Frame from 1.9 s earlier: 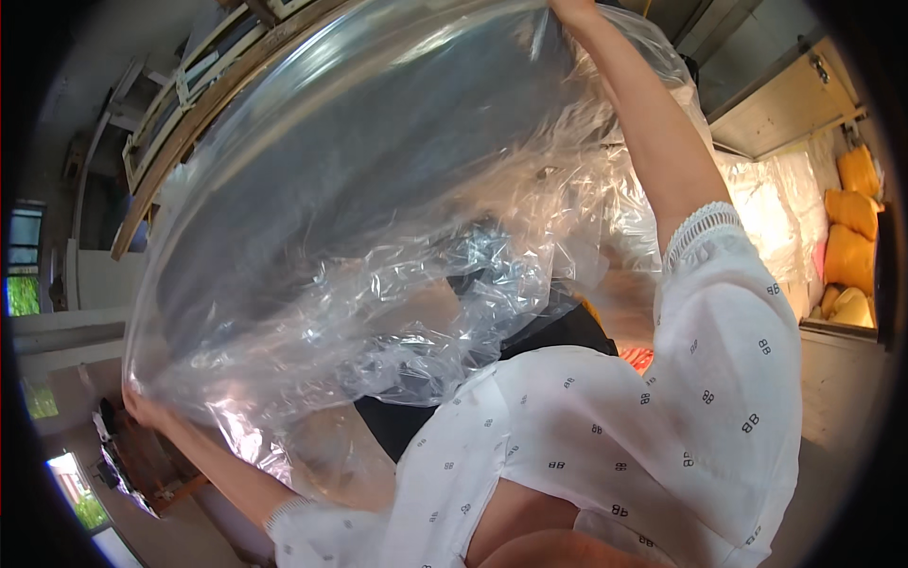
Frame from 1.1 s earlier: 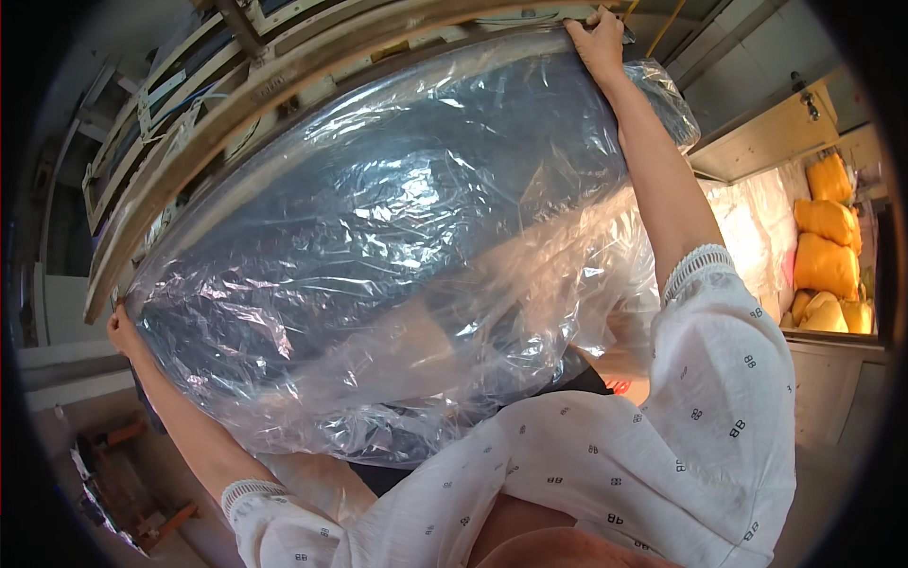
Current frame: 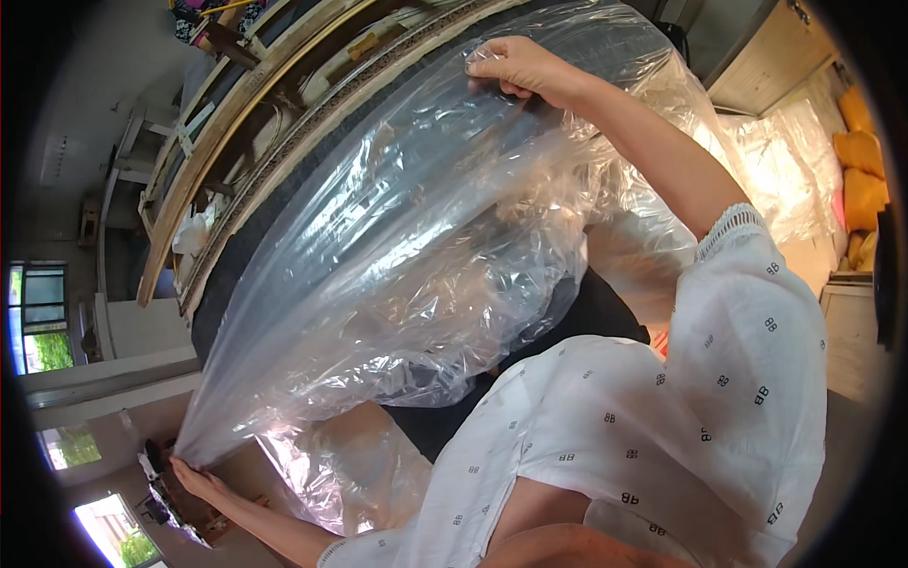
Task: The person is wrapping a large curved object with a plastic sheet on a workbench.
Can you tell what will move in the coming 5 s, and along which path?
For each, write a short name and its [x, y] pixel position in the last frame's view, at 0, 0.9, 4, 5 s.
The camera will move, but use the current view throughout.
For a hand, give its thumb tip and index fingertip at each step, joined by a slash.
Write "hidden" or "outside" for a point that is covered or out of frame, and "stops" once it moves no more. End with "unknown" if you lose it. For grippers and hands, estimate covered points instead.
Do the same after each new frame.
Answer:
large clear plastic sheet: [433, 248] [526, 205] [360, 310] [490, 225]
left hand: [170, 459]/[171, 453] [499, 99]/[500, 79] [187, 352]/[190, 354] [192, 330]/[194, 331]
right hand: [475, 71]/[475, 73] [536, 129]/[508, 114] [623, 28]/[606, 10] unknown

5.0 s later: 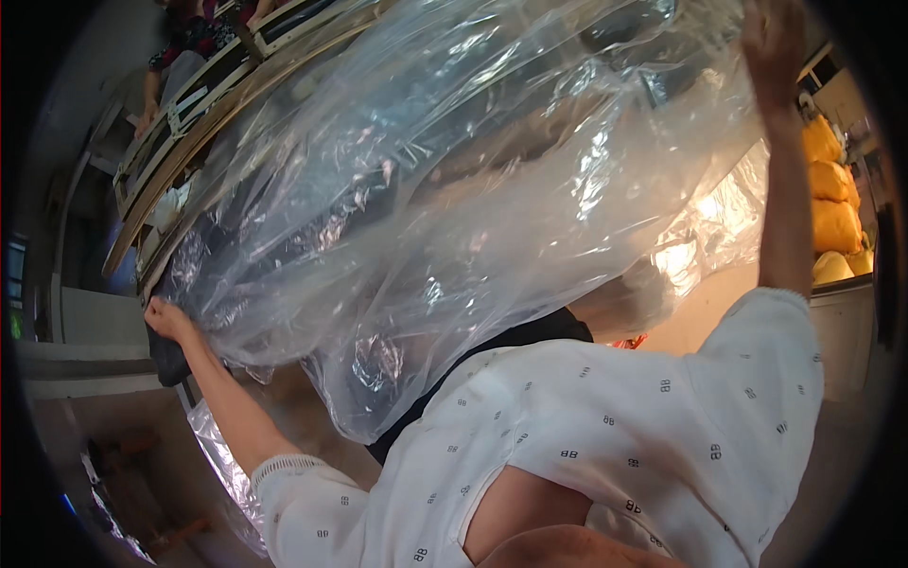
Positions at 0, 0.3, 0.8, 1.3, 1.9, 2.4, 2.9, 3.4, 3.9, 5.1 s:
large clear plastic sheet: [454, 199] [443, 221] [419, 256] [431, 234] [423, 220] [431, 233] [368, 224] [384, 205] [391, 201] [433, 228]
left hand: [152, 299]/[152, 302] [146, 340]/[145, 344] [147, 341]/[145, 345] [149, 338]/[146, 342] [140, 360]/[141, 363] [178, 488]/[177, 482] [115, 372]/[119, 368] [146, 266]/[147, 272] [136, 288]/[138, 293] [244, 195]/[237, 186]
right hand: [714, 34]/[721, 16] [605, 132]/[600, 111] [556, 115]/[572, 95] [546, 109]/[547, 101] [491, 47]/[495, 44] [449, 63]/[454, 57] outside [504, 17]/[510, 17] [512, 12]/[531, 10] [570, 254]/[561, 244]

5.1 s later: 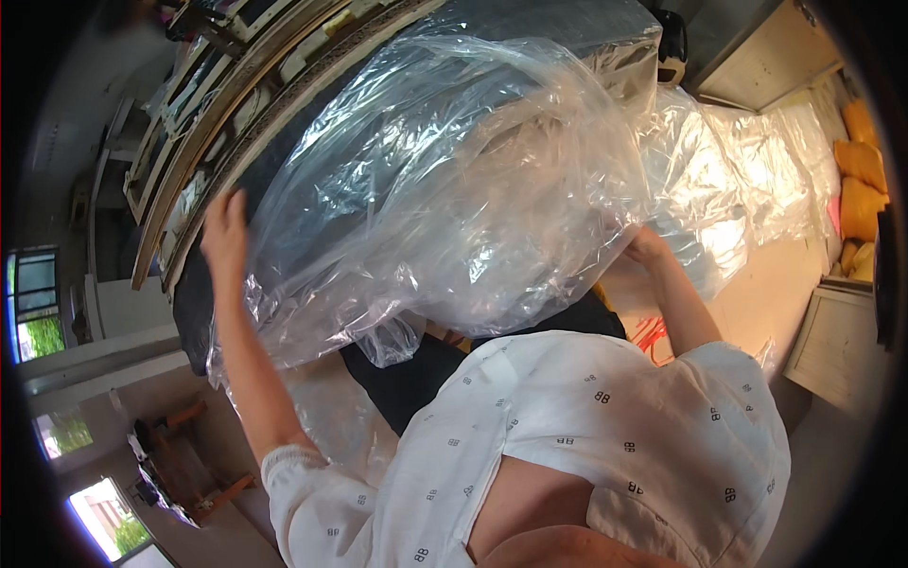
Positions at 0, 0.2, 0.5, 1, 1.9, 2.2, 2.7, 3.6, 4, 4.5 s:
large clear plastic sheet: [447, 199] [456, 180] [539, 162] [446, 188] [436, 231] [423, 217] [432, 219] [409, 222] [412, 208] [401, 230]
left hand: [237, 199]/[231, 189] [320, 127]/[310, 123] [312, 141]/[301, 140] [219, 327]/[220, 327] [206, 267]/[201, 266] [206, 265]/[204, 265] [208, 265]/[205, 265] [208, 266]/[206, 266] [211, 268]/[210, 267] [197, 388]/[196, 385]
right hand: [598, 227]/[590, 213] [635, 154]/[621, 152] unknown

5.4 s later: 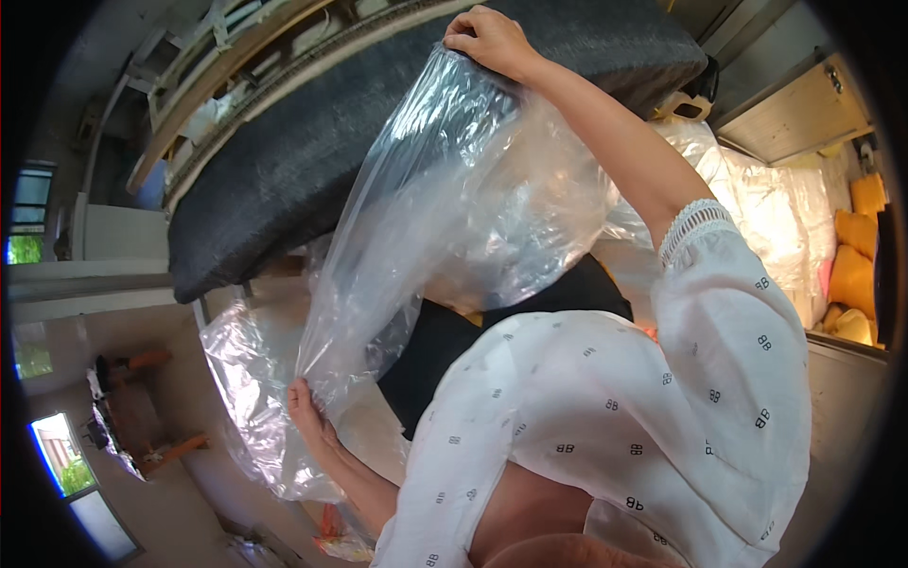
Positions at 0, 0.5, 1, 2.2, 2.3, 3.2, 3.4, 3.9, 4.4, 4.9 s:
large clear plastic sheet: [447, 213] [407, 163] [417, 145] [423, 157] [425, 162] [475, 231] [458, 246] [418, 258] [529, 200] [492, 149]
left hand: [298, 383]/[300, 386] [194, 193]/[196, 193] [208, 143]/[207, 146] [187, 298]/[195, 303] [200, 309]/[208, 314] [457, 178]/[447, 169] [441, 218]/[435, 198] [149, 490]/[139, 469] [200, 219]/[201, 218] [164, 280]/[162, 282]
right hand: [454, 37]/[459, 30] outside outside [474, 14]/[487, 10] [455, 21]/[471, 9] [501, 176]/[470, 180] [480, 222]/[447, 216] [568, 98]/[561, 104] [796, 54]/[800, 34] [661, 11]/[662, 2]

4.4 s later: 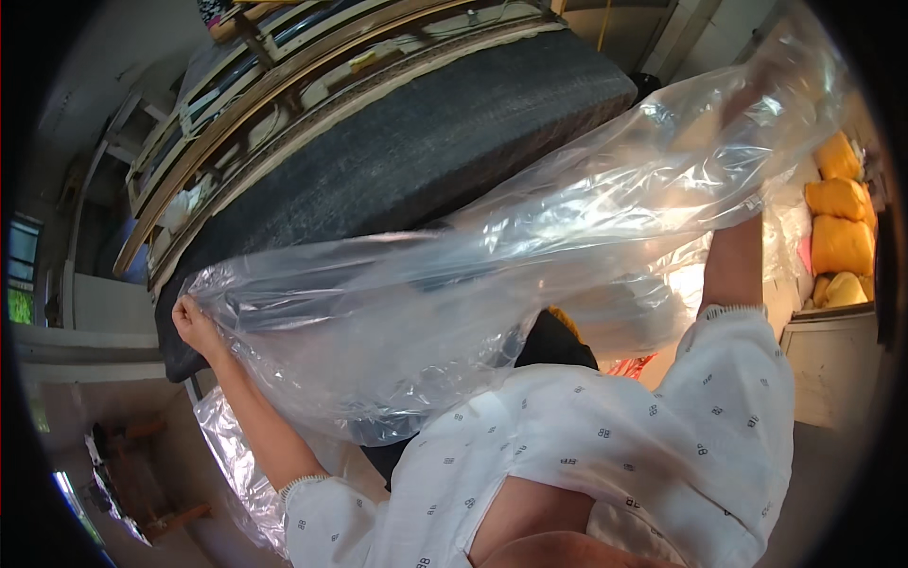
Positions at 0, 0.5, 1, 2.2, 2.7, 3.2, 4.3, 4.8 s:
large clear plastic sheet: [461, 277] [443, 217] [425, 230] [363, 298] [350, 302] [337, 307] [360, 281] [329, 280]
left hand: [184, 297]/[185, 295] [155, 349]/[153, 351] [158, 309]/[156, 313] [159, 287]/[159, 287] unknown
right hand: [731, 57]/[734, 32] [598, 44]/[600, 33] [607, 33]/[606, 39] [428, 231]/[429, 221] [381, 359]/[388, 332] [458, 283]/[430, 264] [403, 297]/[396, 320] [346, 355]/[350, 350]

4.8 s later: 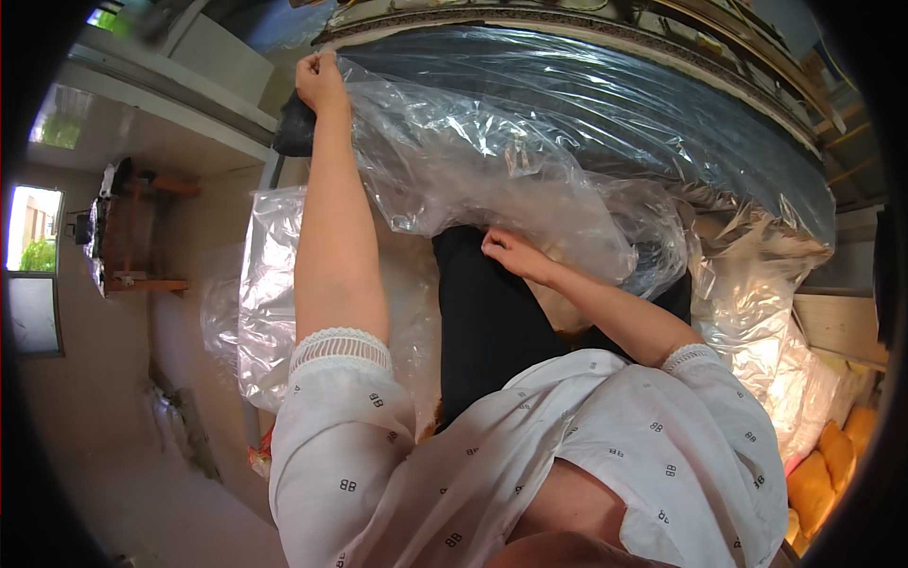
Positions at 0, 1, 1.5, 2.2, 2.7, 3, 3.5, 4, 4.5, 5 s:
large clear plastic sheet: [532, 170] [635, 183] [666, 222] [662, 212] [665, 222] [646, 216] [660, 224] [589, 176] [600, 171] [623, 164]
left hand: [329, 49]/[325, 54] [323, 47]/[318, 49] [313, 52]/[306, 55] [276, 89]/[269, 96] [279, 91]/[266, 95] [230, 100]/[227, 103] [170, 174]/[169, 162] [311, 57]/[310, 60] [329, 30]/[321, 36] [282, 54]/[285, 58]
right hand: [483, 247]/[486, 245] [856, 302]/[856, 278] [811, 319]/[806, 305] [796, 232]/[814, 212] [811, 212]/[819, 208] [803, 193]/[803, 191] [810, 187]/[808, 185] [817, 151]/[816, 150] [814, 140]/[816, 144] [825, 144]/[825, 152]

